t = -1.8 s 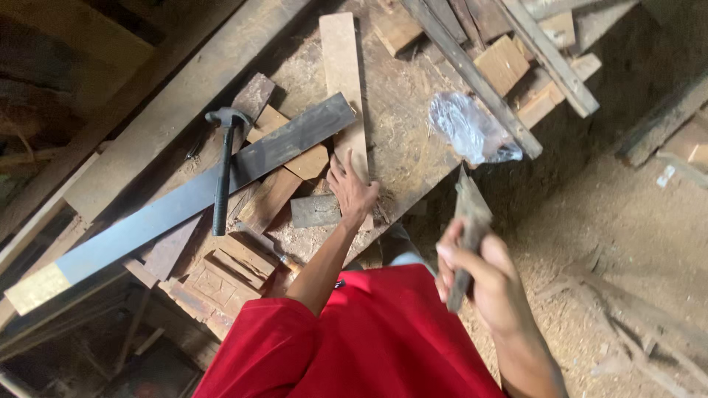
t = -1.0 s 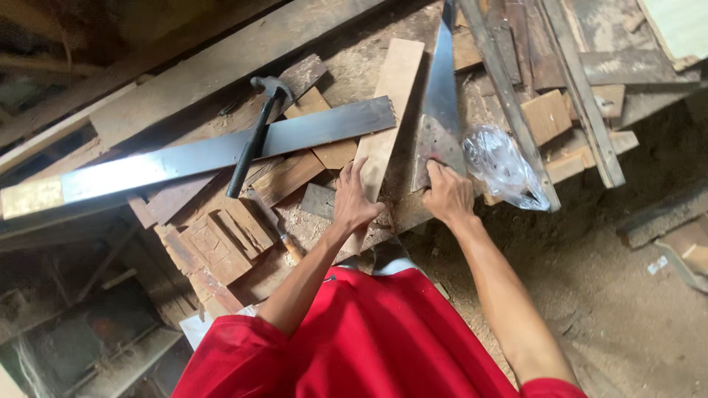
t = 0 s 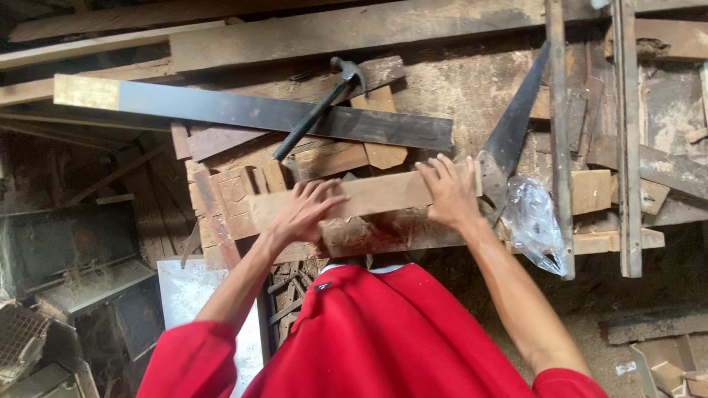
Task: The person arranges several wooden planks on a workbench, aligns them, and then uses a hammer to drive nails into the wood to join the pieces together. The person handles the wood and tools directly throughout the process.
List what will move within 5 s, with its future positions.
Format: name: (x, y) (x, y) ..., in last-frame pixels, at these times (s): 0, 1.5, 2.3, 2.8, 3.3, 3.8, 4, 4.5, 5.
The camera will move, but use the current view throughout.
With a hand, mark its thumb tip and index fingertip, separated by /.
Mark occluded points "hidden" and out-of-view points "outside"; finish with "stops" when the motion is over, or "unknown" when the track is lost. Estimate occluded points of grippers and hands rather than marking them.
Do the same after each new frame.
light wooden plank: (367, 196) (382, 168) (382, 168) (381, 166) (347, 152) (333, 118) (326, 113) (331, 132) (381, 54)
black-handled claw hammer: (320, 108) (338, 97) (355, 95) (397, 97) (438, 115) (441, 119) (472, 168) stops
long dark glossy board with yellow end: (254, 112) (282, 108) (331, 79) stops
small brown wood block: hidden hidden hidden (319, 142) (319, 142) (319, 142) (319, 142) (323, 149) (327, 157)
left hand: (309, 228)/(346, 197) (314, 143)/(301, 142) (323, 134)/(307, 124) (389, 170)/(368, 131) (350, 174)/(330, 139) (338, 186)/(320, 163) (335, 166)/(307, 135) (338, 171)/(314, 135) (321, 155)/(314, 143)
right hand: (436, 204)/(423, 164) (449, 135)/(453, 97) (462, 80)/(465, 46) (389, 112)/(395, 115) (435, 130)/(437, 129) (440, 142)/(450, 113) (405, 146)/(403, 102) (403, 152)/(399, 112) (428, 132)/(437, 96)

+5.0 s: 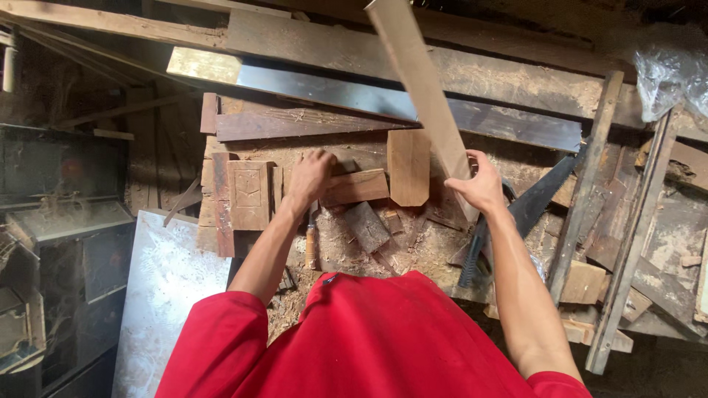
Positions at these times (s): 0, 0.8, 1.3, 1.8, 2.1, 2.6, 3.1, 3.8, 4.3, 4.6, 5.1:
light wooden plank: (426, 94) (411, 163) (392, 155) (420, 177) (420, 177) (438, 169) (446, 166) (439, 165) (443, 153) stops
small brown wood block: (337, 169) (339, 154) (335, 152) hidden hidden hidden (357, 176) (335, 175) (336, 157) (338, 155) (329, 153)
flat grey block: (366, 227) (366, 227) (366, 227) (366, 227) (366, 227) (366, 227) (366, 227) (366, 227) (366, 227) (362, 222) (415, 230)
left hand: (333, 168)/(330, 153) (334, 161)/(325, 155) (342, 163)/(335, 140) (340, 163)/(339, 143) (336, 164)/(336, 150) (343, 166)/(349, 154) (355, 165)/(358, 151) (338, 164)/(336, 155) (338, 166)/(336, 148) (340, 166)/(337, 146) (289, 174)/(278, 161)
right hand: (447, 184)/(465, 152) (447, 210)/(463, 175) (454, 223)/(461, 186) (468, 214)/(478, 177) (469, 209)/(478, 171) (489, 197)/(494, 158) (510, 194)/(494, 165) (458, 191)/(452, 147) (433, 178)/(437, 157) (357, 241)/(375, 197) (414, 256)/(421, 212)

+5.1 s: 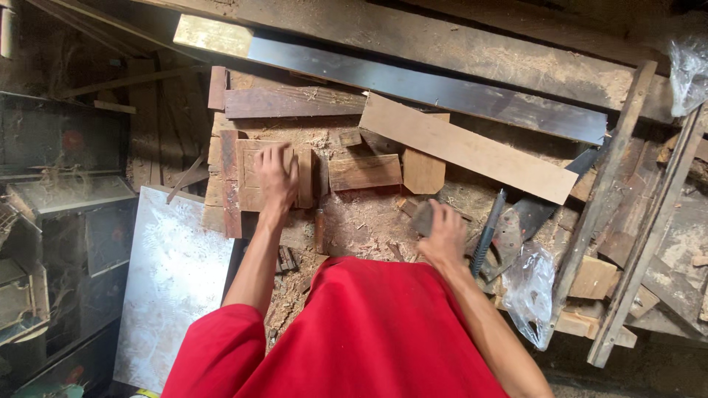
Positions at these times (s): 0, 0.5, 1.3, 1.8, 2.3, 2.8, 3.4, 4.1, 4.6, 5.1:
flat grey block: (427, 220) (458, 230) (446, 217) stops
reddish-brown wooden bar with a saw cut: (231, 185) (231, 185) (231, 185) (231, 185) (247, 171) (238, 179) (236, 198) (342, 188) (347, 186) (341, 189)
left hand: (300, 152)/(289, 138) (326, 189)/(301, 160) (323, 199)/(300, 174) (321, 197)/(299, 174) (275, 198)/(249, 193) (288, 215)/(256, 206) (295, 234)/(279, 214) (325, 215)/(327, 190) (339, 209)/(327, 174) (328, 213)/(326, 183)
right hand: (422, 246)/(434, 202) (416, 219)/(429, 187) (333, 189)/(332, 161) (329, 196)/(341, 166) (335, 190)/(348, 169) (330, 182)/(351, 172) (324, 201)/(333, 174) (355, 200)/(351, 188) (353, 203)/(350, 172) (391, 187)/(384, 164)

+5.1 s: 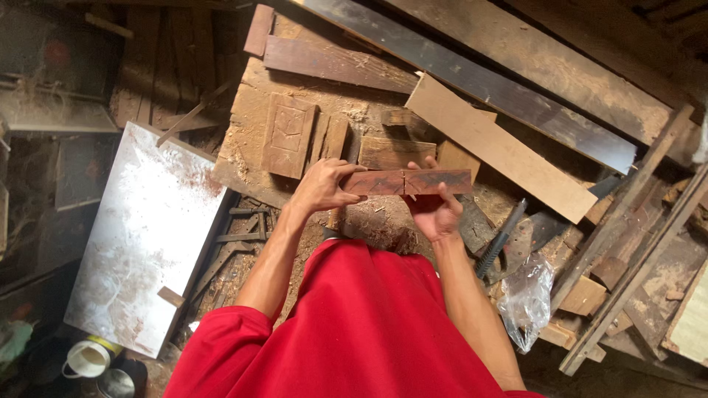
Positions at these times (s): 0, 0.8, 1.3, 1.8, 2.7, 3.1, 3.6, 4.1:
reddish-brown wooden bar with a saw cut: (403, 182) (413, 198) (399, 216) (398, 213) (408, 222) (410, 218) (424, 202) (434, 203)
left hand: (360, 202)/(362, 170) (378, 216)/(376, 184) (368, 230)/(349, 213) (376, 230)/(374, 196) (372, 230)/(376, 206) (373, 225)/(381, 198) (393, 210)/(386, 187) (402, 198)/(390, 180)
right hand: (438, 189)/(429, 163) (442, 177)/(425, 185) (396, 234)/(407, 198) (402, 234)/(402, 205) (415, 244)/(410, 233) (414, 238)/(420, 210) (421, 220)/(427, 208) (470, 182)/(470, 162)

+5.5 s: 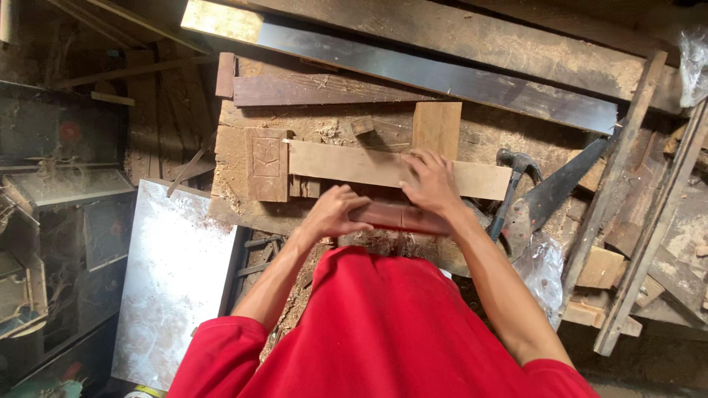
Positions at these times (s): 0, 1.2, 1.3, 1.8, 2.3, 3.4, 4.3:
reddish-brown wooden bar with a saw cut: (398, 218) (402, 173) (402, 173) (402, 176) (399, 175) (462, 123) (462, 123)
left hand: (369, 233)/(368, 203) (372, 191)/(376, 147) (371, 189)/(376, 151) (374, 181)/(369, 160) (375, 168)/(365, 152) (350, 194)/(352, 149) (349, 169)/(340, 167)
right hand: (401, 188)/(403, 156) (422, 190)/(421, 160) (421, 190)/(423, 161) (418, 194)/(428, 165) (418, 170)/(425, 158) (416, 190)/(419, 160) (428, 177)/(428, 169)

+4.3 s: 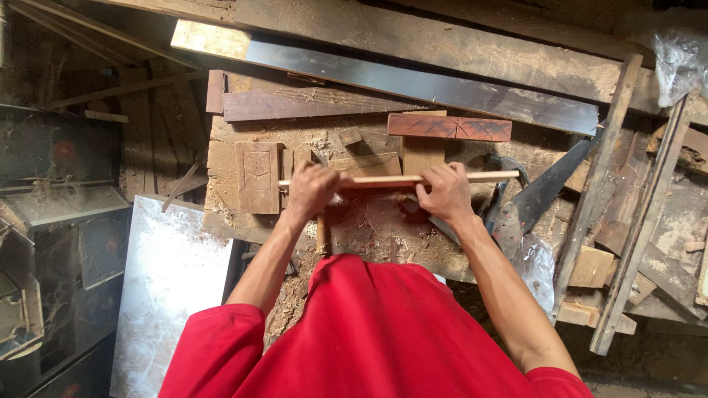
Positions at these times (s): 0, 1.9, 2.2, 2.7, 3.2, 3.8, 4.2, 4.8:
light wooden plank: (396, 180) (382, 205) (391, 207) (397, 207) (395, 205) (403, 206) stops
left hand: (344, 179)/(335, 178) (368, 199)/(382, 191) (367, 210)/(387, 203) (369, 210)/(388, 203) (383, 232)/(379, 226) (385, 227)/(384, 176) stops
right hand: (421, 184)/(421, 176) (407, 225)/(412, 184) (407, 226)/(412, 189) (413, 227)/(417, 189) stops

